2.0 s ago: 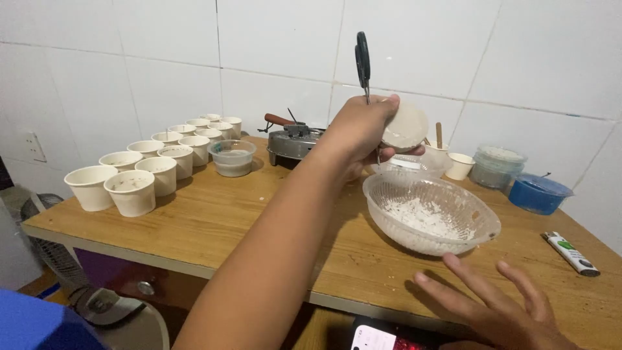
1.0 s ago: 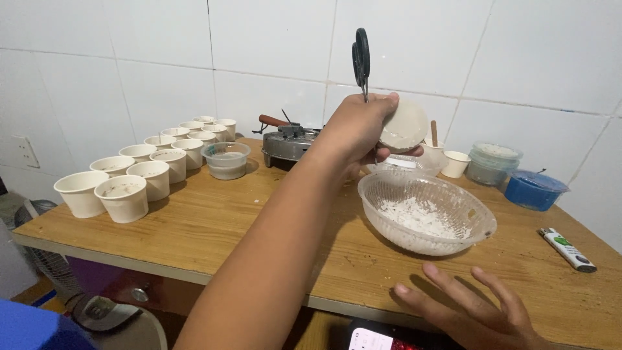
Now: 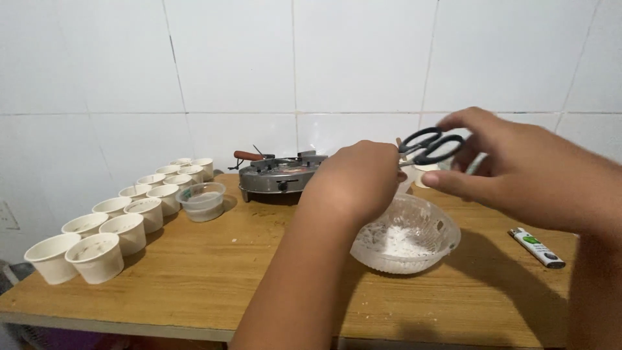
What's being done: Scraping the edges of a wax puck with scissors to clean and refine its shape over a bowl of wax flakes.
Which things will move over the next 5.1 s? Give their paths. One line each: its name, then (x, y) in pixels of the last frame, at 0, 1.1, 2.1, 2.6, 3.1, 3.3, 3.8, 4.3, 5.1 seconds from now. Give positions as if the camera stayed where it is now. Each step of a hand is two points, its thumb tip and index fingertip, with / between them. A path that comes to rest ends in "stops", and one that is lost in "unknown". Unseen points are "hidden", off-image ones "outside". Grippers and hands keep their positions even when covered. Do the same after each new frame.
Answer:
round off-white wax puck: hidden hidden (374, 143) (363, 145) (377, 147) (385, 150) (382, 142) (387, 126) (385, 138)
black-handled scissors: (406, 156) (450, 206) (443, 142) (432, 168) (449, 204) (454, 195) (470, 198) (425, 151) (419, 164)
left hand: (389, 182)/(393, 180) (375, 190)/(395, 191) (372, 132)/(374, 144) (358, 141)/(366, 135) (371, 144)/(377, 139) (379, 146)/(384, 143) (379, 142)/(375, 138) (383, 119)/(387, 103) (378, 117)/(392, 129)
right hand: (426, 183)/(437, 135) (472, 223)/(439, 225) (433, 172)/(434, 157) (444, 204)/(429, 174) (469, 225)/(440, 221) (467, 215)/(435, 207) (494, 219)/(437, 197) (402, 189)/(432, 176) (446, 204)/(419, 190)

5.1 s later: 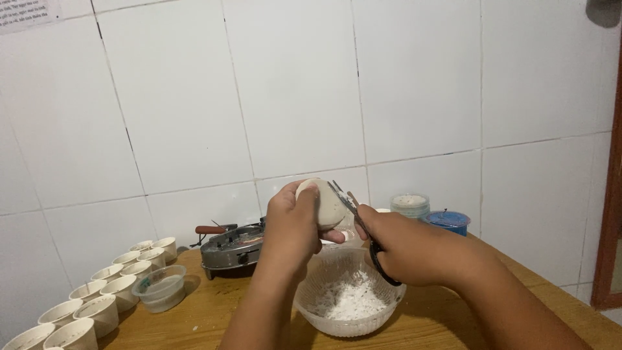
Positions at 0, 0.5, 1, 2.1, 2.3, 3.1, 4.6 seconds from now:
round off-white wax puck: (322, 203) (323, 203) (311, 204) (325, 207) (320, 207) (318, 209) (334, 218)
black-handled scissors: (360, 220) (356, 220) (358, 224) (357, 225) (359, 225) (361, 226) (378, 260)
left hand: (312, 186)/(327, 194) (322, 201)/(332, 193) (314, 197)/(312, 191) (328, 201)/(327, 198) (322, 202)/(320, 197) (322, 200)/(319, 198) (323, 226)/(323, 227)
right hand: (388, 253)/(364, 243) (373, 251)/(345, 238) (369, 254)/(364, 246) (365, 265)/(357, 247) (375, 258)/(365, 248) (377, 256)/(372, 249) (407, 291)/(411, 267)

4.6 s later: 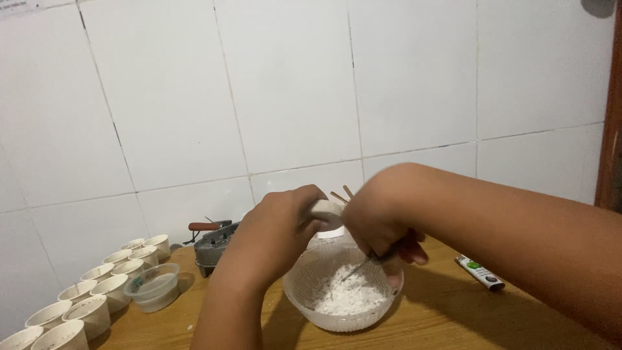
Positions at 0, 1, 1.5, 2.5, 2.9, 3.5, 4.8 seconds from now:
round off-white wax puck: (327, 214) (331, 228) (318, 202) (316, 199) (313, 199) (314, 202) (319, 212)
black-handled scissors: (371, 257) (367, 226) (402, 207) (352, 220) (354, 226) (354, 227) (358, 232)
left hand: (315, 222)/(315, 224) (332, 232)/(334, 223) (318, 208)/(323, 209) (310, 188)/(310, 174) (306, 187)/(318, 193) (311, 192)/(318, 197) (317, 201)/(321, 206)
right hand: (401, 287)/(405, 263) (395, 244)/(384, 244) (420, 236)/(419, 234) (357, 256)/(353, 240) (376, 256)/(364, 251) (361, 265)/(366, 258) (356, 268)/(365, 262)

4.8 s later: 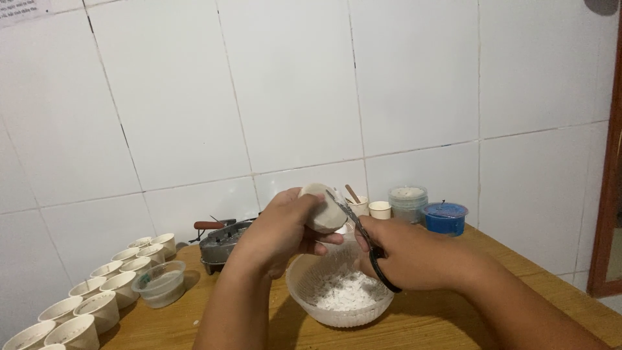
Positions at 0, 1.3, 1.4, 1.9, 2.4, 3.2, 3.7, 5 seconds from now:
round off-white wax puck: (323, 208) (319, 206) (317, 204) (321, 200) (317, 196) (319, 200) (321, 203) (320, 205)
right hand: (360, 264)/(368, 257) (365, 254)/(364, 254) (366, 253)/(365, 252) (349, 266)/(365, 251) (377, 256)/(362, 248) (378, 255)/(362, 251) (370, 261)/(363, 254) (359, 258)/(362, 256)

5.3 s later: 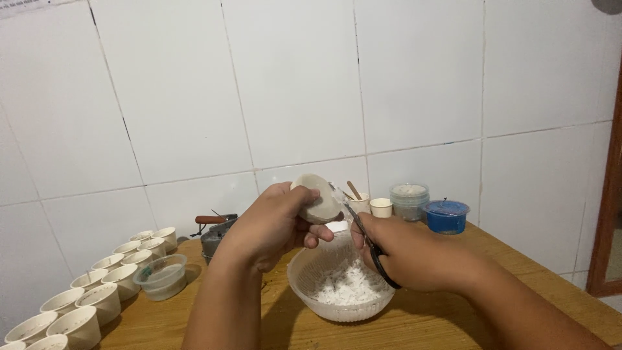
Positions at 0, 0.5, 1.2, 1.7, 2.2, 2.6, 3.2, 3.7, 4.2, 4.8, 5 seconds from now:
round off-white wax puck: (316, 199) (311, 194) (345, 226) (349, 235) (348, 231) (322, 217) (324, 219) (323, 207) (319, 196) stops
black-handled scissors: (361, 225) (391, 240) (381, 217) (390, 222) (394, 218) (403, 195) (367, 217) (375, 196) (362, 206) (360, 206) (357, 212)
left hand: (316, 194)/(317, 200) (304, 202)/(304, 198) (334, 240)/(340, 229) (335, 242)/(341, 234) (338, 231)/(345, 226) (319, 221)/(312, 214) (324, 217)/(317, 215) (323, 196)/(323, 201) (317, 185)/(318, 190) (323, 194)/(319, 181) (322, 200)/(316, 183)
right hand: (371, 249)/(364, 254) (411, 262)/(394, 257) (400, 239)/(391, 225) (413, 245)/(403, 230) (413, 242)/(398, 227) (401, 223)/(390, 204) (351, 238)/(355, 223) (366, 218)/(373, 201) (365, 225)/(361, 206) (364, 228)/(363, 205) (359, 234)/(356, 205)

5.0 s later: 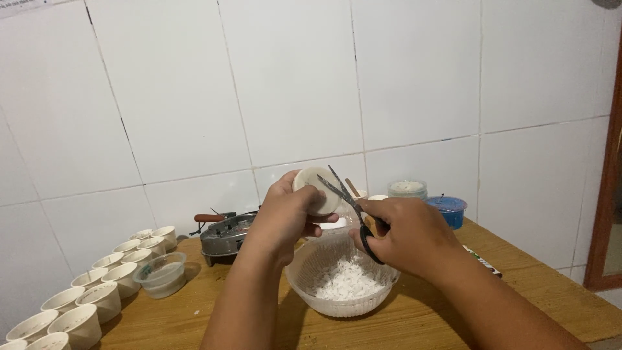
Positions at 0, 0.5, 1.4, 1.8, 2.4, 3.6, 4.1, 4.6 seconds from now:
round off-white wax puck: (318, 191) (316, 198) (309, 198) (305, 200) (301, 202) (309, 203) (308, 203) (315, 206)
left hand: (321, 197)/(316, 180) (327, 198)/(320, 187) (316, 199)/(314, 189) (311, 201)/(314, 194) (306, 203)/(311, 197) (312, 203)/(317, 200) (312, 205)/(316, 201) (317, 207)/(321, 202)
right hand: (358, 230)/(355, 202) (365, 238)/(356, 206) (370, 237)/(358, 208) (374, 237)/(362, 213) (367, 234)/(364, 218) (360, 245)/(368, 234) (370, 241)/(367, 225) (367, 244)/(364, 224)

